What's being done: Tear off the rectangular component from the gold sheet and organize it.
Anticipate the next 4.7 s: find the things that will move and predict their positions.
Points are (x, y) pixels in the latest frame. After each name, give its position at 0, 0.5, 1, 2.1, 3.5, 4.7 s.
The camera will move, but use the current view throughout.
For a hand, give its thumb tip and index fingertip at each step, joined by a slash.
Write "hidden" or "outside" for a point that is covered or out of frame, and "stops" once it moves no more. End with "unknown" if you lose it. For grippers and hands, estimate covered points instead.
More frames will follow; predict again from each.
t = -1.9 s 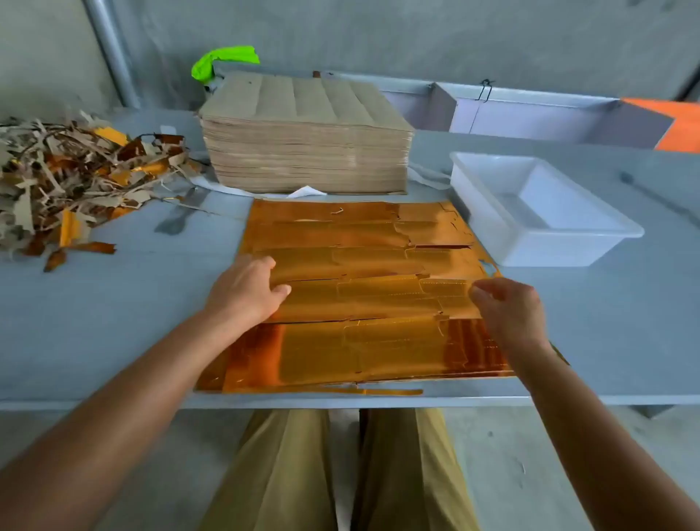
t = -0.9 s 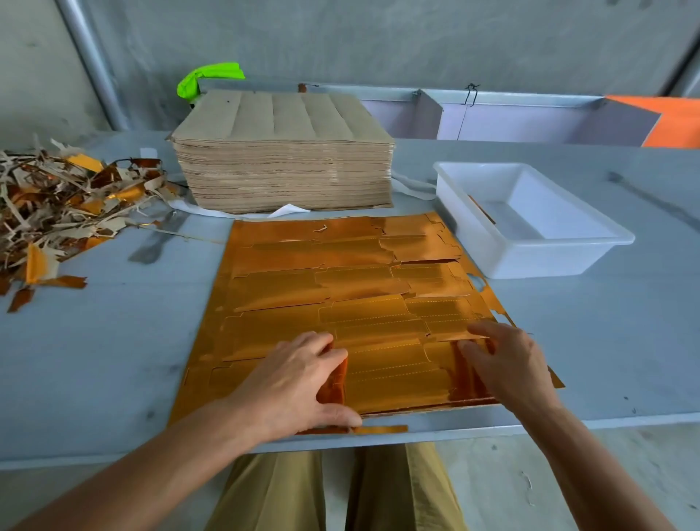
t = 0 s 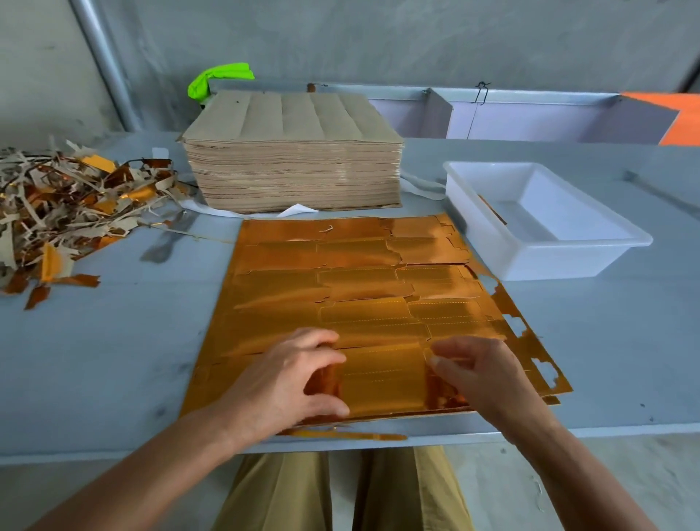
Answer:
bunch of rectangular gold components: hidden hidden hidden hidden (270, 339) (276, 363)
left hand: (355, 412)/(356, 348) (273, 345)/(272, 311) (312, 392)/(305, 338) (331, 397)/(330, 386) (209, 302)/(207, 313) (241, 330)/(242, 329)
right hand: (430, 349)/(425, 337) (376, 343)/(370, 334) (326, 367)/(332, 350) (348, 380)/(340, 380) (312, 331)/(317, 340) (315, 344)/(309, 345)

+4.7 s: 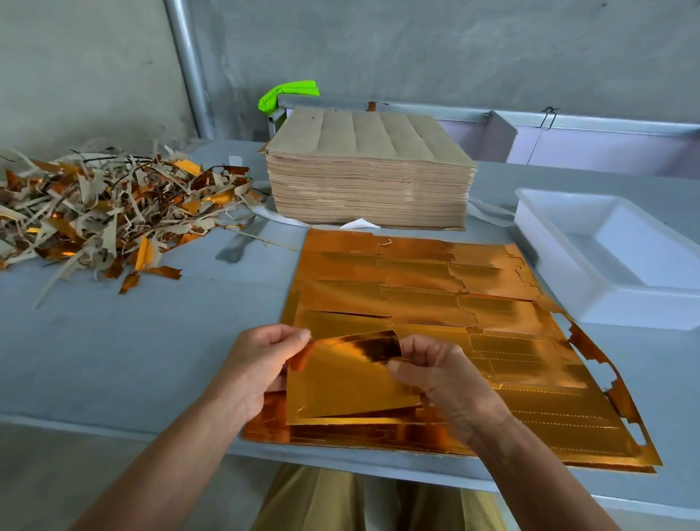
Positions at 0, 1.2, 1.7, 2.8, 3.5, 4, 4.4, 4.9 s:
bunch of rectangular gold components: (345, 378) (338, 328) (337, 356) (347, 386) (382, 352) (421, 333) (370, 333) (362, 336)
gold edge trim strip: (293, 400) (295, 416) (298, 420) (281, 398) (305, 345) (281, 381) (283, 374) (305, 343)
left hand: (311, 340)/(312, 339) (330, 329)/(327, 341) (348, 350)/(343, 356) (318, 336)/(310, 338) (287, 329)/(289, 328) (302, 325)/(305, 311) (310, 319)/(316, 309) (309, 286)/(317, 298)
right hand: (386, 364)/(383, 366) (392, 301)/(368, 345) (375, 301)/(352, 347) (362, 358)/(361, 356) (412, 342)/(408, 341) (426, 322)/(420, 325) (376, 307)/(379, 314) (371, 306)/(364, 293)

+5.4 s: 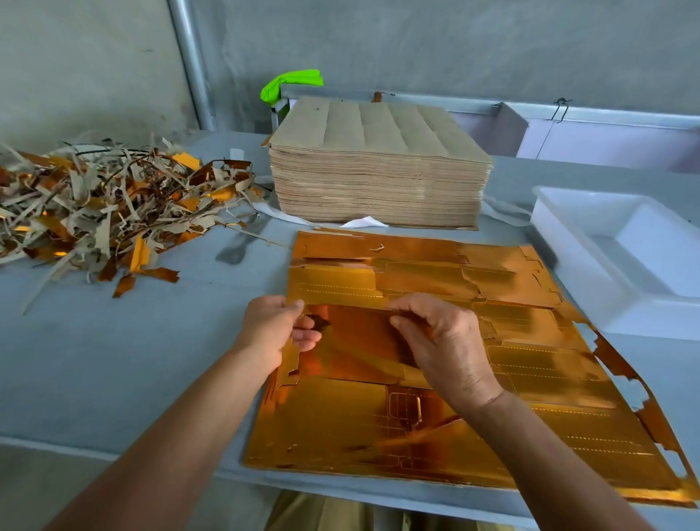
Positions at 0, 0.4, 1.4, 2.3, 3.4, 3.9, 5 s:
bunch of rectangular gold components: (366, 342) (425, 324) (381, 336) (429, 295) (380, 302) (365, 298) (394, 268)
gold edge trim strip: (289, 367) (286, 377) (306, 384) (336, 381) (303, 335) (319, 353) (331, 318)
left hand: (299, 306)/(302, 308) (311, 311)/(314, 312) (333, 286)/(336, 288) (317, 299)/(317, 293) (337, 271)/(344, 269) (338, 252)/(331, 254) (337, 238)/(344, 245)
right hand: (395, 313)/(382, 305) (440, 308)/(439, 301) (393, 308)/(391, 284) (462, 284)/(460, 281) (392, 280)/(391, 283) (387, 281)/(377, 274) (412, 245)/(408, 240)

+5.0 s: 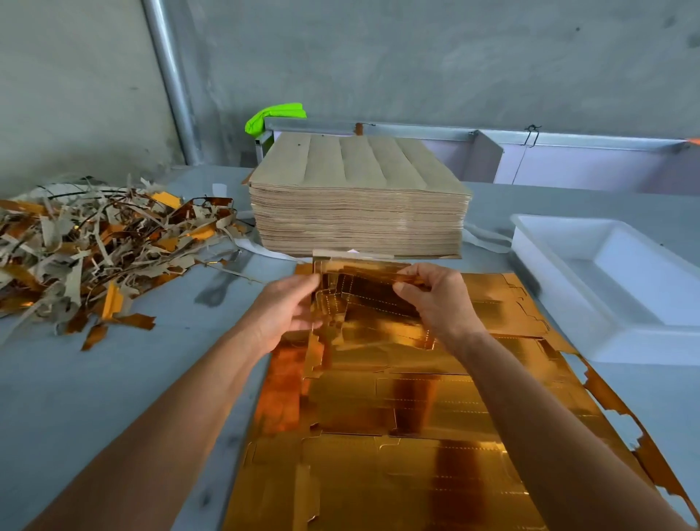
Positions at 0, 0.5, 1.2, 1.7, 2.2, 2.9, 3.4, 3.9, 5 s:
bunch of rectangular gold components: (377, 307) (366, 306) (380, 311) (381, 318) (383, 315) (395, 332) (412, 305) (378, 310) (369, 354)
gold edge trim strip: (315, 361) (326, 383) (330, 402) (323, 404) (316, 430) (314, 449) (240, 295) (142, 299) (148, 306)
left hand: (319, 277)/(326, 284) (323, 272)/(324, 275) (274, 278)/(281, 287) (343, 324)/(302, 294) (306, 367)/(306, 361) (328, 354)/(318, 354) (135, 183)/(122, 168) (73, 223)/(38, 187) (354, 373)/(355, 349)
right hand: (394, 284)/(390, 279) (390, 287)/(384, 277) (406, 291)/(406, 282) (405, 300)/(408, 299) (409, 296)/(418, 290) (419, 314)/(430, 310) (435, 298)/(444, 294) (405, 292)/(408, 283) (398, 367)/(398, 335)

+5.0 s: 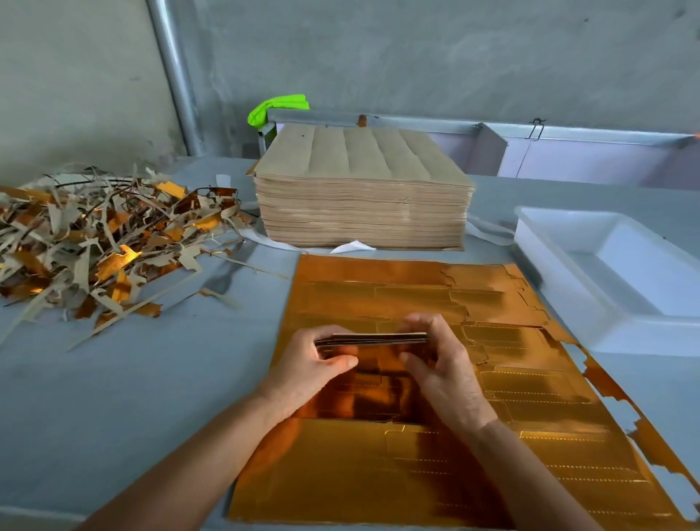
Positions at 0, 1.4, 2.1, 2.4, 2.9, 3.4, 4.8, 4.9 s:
bunch of rectangular gold components: (372, 342) (398, 301) (438, 302) (468, 290) (438, 311) (425, 314) (601, 231) (591, 234)
left hand: (358, 360)/(358, 336) (390, 319)/(380, 302) (416, 297)/(398, 286) (449, 292)/(445, 286) (421, 311)/(424, 298) (408, 319)/(402, 293) (587, 244)/(566, 218) (591, 256)/(586, 239)
right hand: (400, 354)/(400, 322) (405, 309)/(408, 297) (446, 299)/(450, 291) (480, 278)/(476, 261) (452, 307)/(450, 269) (452, 321)/(450, 294) (618, 255)/(622, 248) (607, 258)/(609, 252)

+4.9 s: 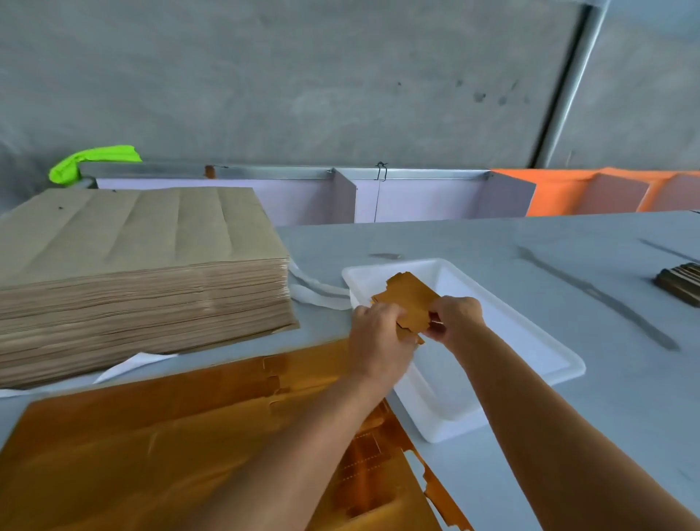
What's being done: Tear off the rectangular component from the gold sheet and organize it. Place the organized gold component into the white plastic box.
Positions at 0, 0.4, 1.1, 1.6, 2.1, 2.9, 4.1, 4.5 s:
large die-cut gold sheet: (224, 449) (224, 449) (224, 449) (224, 449) (224, 449) (224, 449) (261, 525) (243, 450)
bunch of rectangular gold components: (408, 300) (394, 307) (394, 324) (402, 328) stops
left hand: (412, 326)/(405, 306) (408, 326)/(403, 339) (371, 334)/(369, 311) outside outside outside outside outside
right hand: (431, 319)/(430, 314) (415, 332)/(415, 325) (414, 311)/(415, 311) (373, 486)/(370, 483) outside/(440, 467) outside outside (252, 466)/(265, 480)

